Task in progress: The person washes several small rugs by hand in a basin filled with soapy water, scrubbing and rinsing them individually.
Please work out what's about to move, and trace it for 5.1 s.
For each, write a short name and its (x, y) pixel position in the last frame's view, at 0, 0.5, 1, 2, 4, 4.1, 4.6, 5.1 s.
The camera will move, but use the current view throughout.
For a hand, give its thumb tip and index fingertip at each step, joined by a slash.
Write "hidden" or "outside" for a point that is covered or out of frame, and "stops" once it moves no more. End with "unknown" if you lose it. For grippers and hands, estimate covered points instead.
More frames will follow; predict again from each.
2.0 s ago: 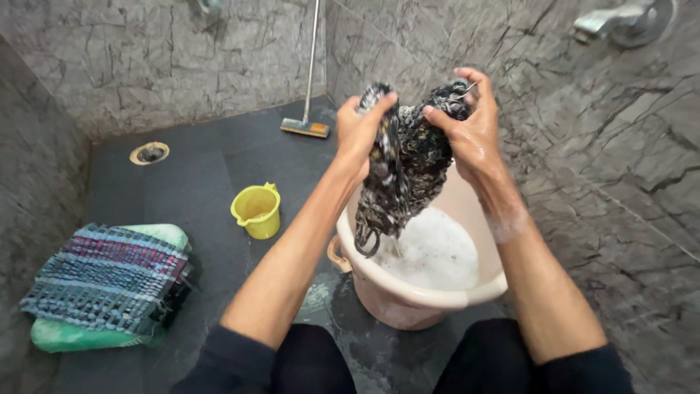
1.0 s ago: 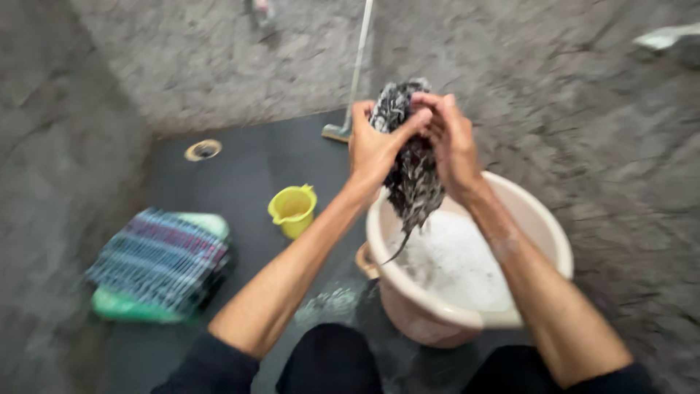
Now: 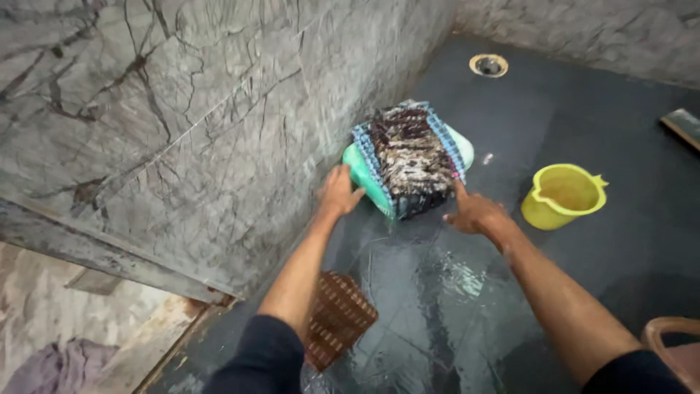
brown patterned woven rug: (337, 317) (321, 317) (384, 180) (541, 86) outside outside outside outside
left hand: (365, 191)/(346, 164) (335, 282)/(318, 265) (392, 128)/(366, 140) (499, 53)/(495, 57) outside outside (683, 383)/outside outside/(695, 381)
right hand: (444, 216)/(453, 176) (411, 201)/(415, 176) (400, 164)/(410, 137) (548, 112)/(569, 58) unknown

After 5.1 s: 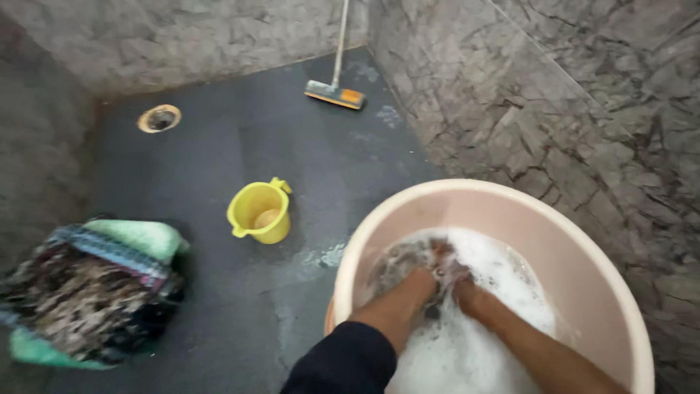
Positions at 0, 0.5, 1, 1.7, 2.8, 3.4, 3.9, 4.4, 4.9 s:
brown patterned woven rug: (442, 267) (421, 276) (461, 305) (417, 267) (431, 290) (429, 270) (424, 262) (434, 278) (434, 274)
left hand: (408, 293)/(403, 280) (425, 246)/(417, 239) (416, 295)/(410, 291) (408, 278)/(400, 271) (411, 304)/(395, 294) (406, 248)/(389, 246) (406, 278)/(408, 267) (413, 264)/(405, 257) (423, 269)/(406, 264)
right hand: (452, 331)/(444, 317) (466, 262)/(445, 239) (429, 314)/(428, 303) (425, 296)/(427, 286) (433, 290)/(427, 268) (458, 239)/(449, 230) (438, 278)/(441, 269) (465, 275)/(460, 270) (448, 279)/(447, 249)

